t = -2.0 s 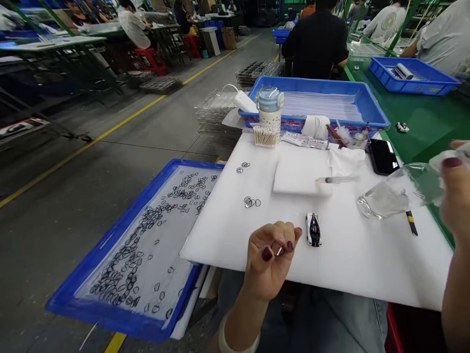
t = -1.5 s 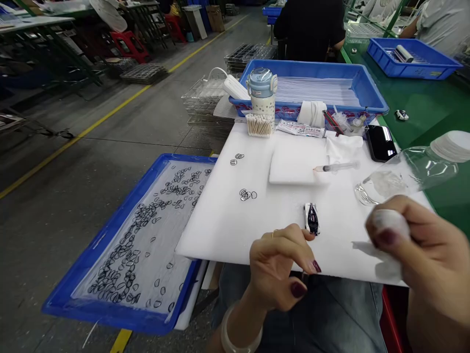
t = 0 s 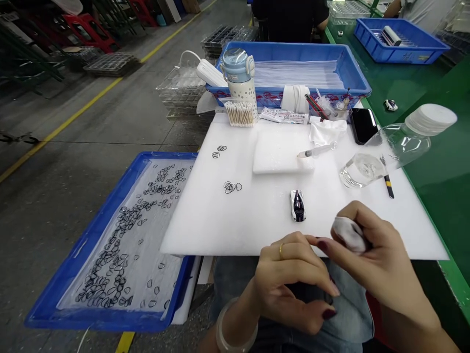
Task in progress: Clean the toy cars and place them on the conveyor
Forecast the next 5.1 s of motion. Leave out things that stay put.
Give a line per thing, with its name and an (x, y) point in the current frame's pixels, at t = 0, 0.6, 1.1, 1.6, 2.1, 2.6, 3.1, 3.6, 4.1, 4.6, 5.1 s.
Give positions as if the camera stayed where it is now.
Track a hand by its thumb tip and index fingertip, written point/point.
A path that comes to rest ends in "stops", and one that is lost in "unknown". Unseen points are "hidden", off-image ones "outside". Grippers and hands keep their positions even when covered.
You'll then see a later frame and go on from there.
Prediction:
white wiping cloth: (350, 234) (374, 277) (385, 296) (371, 255) (289, 227) (289, 232) (296, 234) (323, 207) (317, 208) (321, 208) (320, 212)
small black-rimmed clear windshield piece: (328, 299) (320, 298) (301, 258) (287, 230) (280, 229) (283, 232) (292, 229) (299, 209) (298, 208) (298, 209) (301, 216)
left hand: (346, 323)/(333, 299) (333, 311)/(332, 298) (307, 300)/(305, 307) (286, 224)/(294, 225) (283, 229)/(286, 227) (287, 231)/(289, 229) (294, 230)/(292, 226) (298, 211)/(302, 207) (298, 213)/(299, 202) (297, 216)/(303, 196) (292, 214)/(298, 198)

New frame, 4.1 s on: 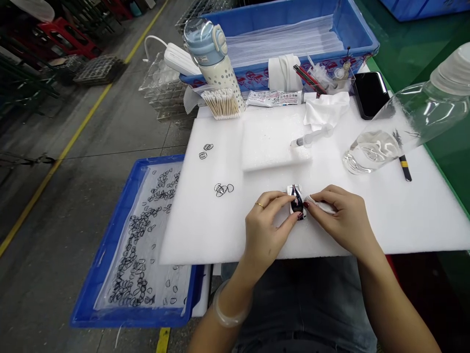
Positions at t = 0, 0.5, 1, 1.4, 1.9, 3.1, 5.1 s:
clear plastic bottle with white cap: (408, 118) (408, 118) (408, 118) (408, 118) (408, 118) (408, 118) (398, 133)
white and navy toy car: (296, 201) (296, 203) (298, 210) (297, 210) (298, 211) (299, 212) outside
white wiping cloth: (319, 203) (324, 203) (325, 207) (323, 208) (316, 214) (319, 213) (351, 185)
small black-rimmed clear windshield piece: (296, 205) (297, 206) (300, 213) (299, 213) (300, 213) (302, 214) hidden
right hand: (308, 201)/(306, 203) (309, 201)/(309, 204) (310, 208)/(308, 208) (308, 209)/(309, 211) (320, 219)/(313, 214) (318, 218)/(314, 216) (404, 171)/(401, 146)

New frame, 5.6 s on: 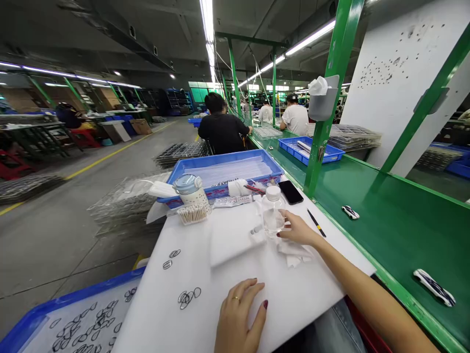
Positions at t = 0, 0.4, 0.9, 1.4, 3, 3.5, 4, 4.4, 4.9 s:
white and navy toy car: (350, 212) (353, 215) (254, 300) (251, 307) (254, 301) (255, 301) (259, 312) (258, 308) (246, 324)
plastic syringe: (257, 228) (257, 228) (257, 228) (254, 230) (271, 268) (275, 229) (277, 204) (252, 225) (252, 225)
left hand: (258, 300)/(263, 286) (260, 302)/(265, 288) (257, 304)/(255, 279) (258, 326)/(262, 289) (271, 303)/(262, 293) (270, 303)/(261, 291) (278, 325)/(263, 295) (267, 322)/(266, 295) (273, 311)/(264, 298)
right hand: (280, 233)/(276, 211) (351, 214)/(357, 208) (272, 295)/(257, 288) (242, 233)/(245, 237) (242, 287)/(274, 284) unknown

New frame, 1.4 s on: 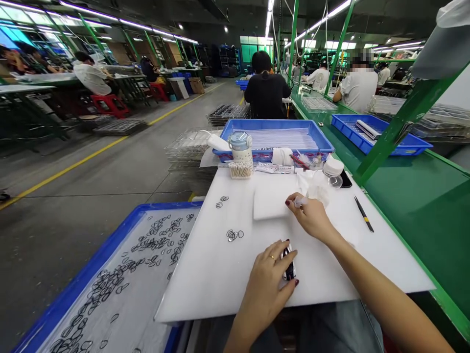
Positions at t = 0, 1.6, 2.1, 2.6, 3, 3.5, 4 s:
white and navy toy car: (288, 266) (298, 267) (299, 267) (298, 278) (296, 274) (296, 277) hidden
white wiping cloth: (333, 233) (333, 233) (333, 233) (333, 233) (333, 233) (332, 241) (320, 285)
plastic syringe: (300, 202) (324, 243) (329, 207) (333, 183) (298, 197) stops
left hand: (289, 283)/(297, 255) (309, 271)/(299, 259) (308, 270)/(299, 257) (311, 291)/(299, 261) (299, 284)/(302, 262) (311, 279)/(305, 264) (298, 254)/(300, 266)
right hand: (288, 201)/(288, 206) (293, 248)/(324, 258) unknown

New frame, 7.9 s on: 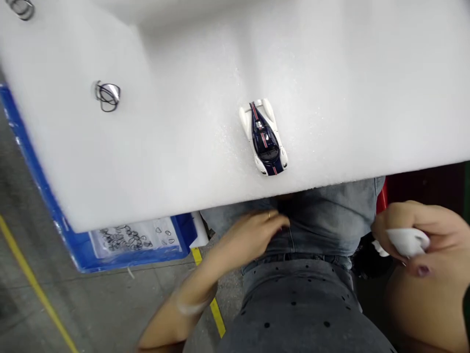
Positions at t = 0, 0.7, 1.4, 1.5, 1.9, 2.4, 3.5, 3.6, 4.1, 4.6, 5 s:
white and navy toy car: (264, 137) (264, 137) (264, 137) (264, 137) (264, 137) (264, 137) (264, 137) (264, 137) (264, 137) (274, 140) (279, 145)
white wiping cloth: (405, 241) (347, 203) (350, 202) (351, 200) (352, 201) (348, 224) (272, 262) (277, 262) (342, 184) (312, 125) (313, 126)
small black-rimmed clear windshield piece: hidden hidden hidden hidden hidden (323, 227) (256, 248) (260, 245) (260, 220) (270, 145) (266, 142)
left hand: (272, 227)/(284, 228) (295, 220)/(294, 215) (278, 212)/(279, 219) (278, 212)/(279, 217) (280, 204)/(281, 208) (329, 231)/(333, 220) (256, 259)/(266, 231) (255, 259)/(263, 230) (271, 224)/(260, 210) (276, 153)/(273, 134) (253, 153)/(255, 118)
right hand: (397, 246)/(399, 250) (333, 204)/(338, 206) (337, 203)/(342, 205) (337, 203)/(341, 204) (336, 203)/(343, 204) (321, 228)/(333, 223) (299, 280)/(271, 273) (300, 277)/(278, 275) (352, 191)/(332, 193) (293, 133)/(288, 133) (290, 132)/(284, 133)

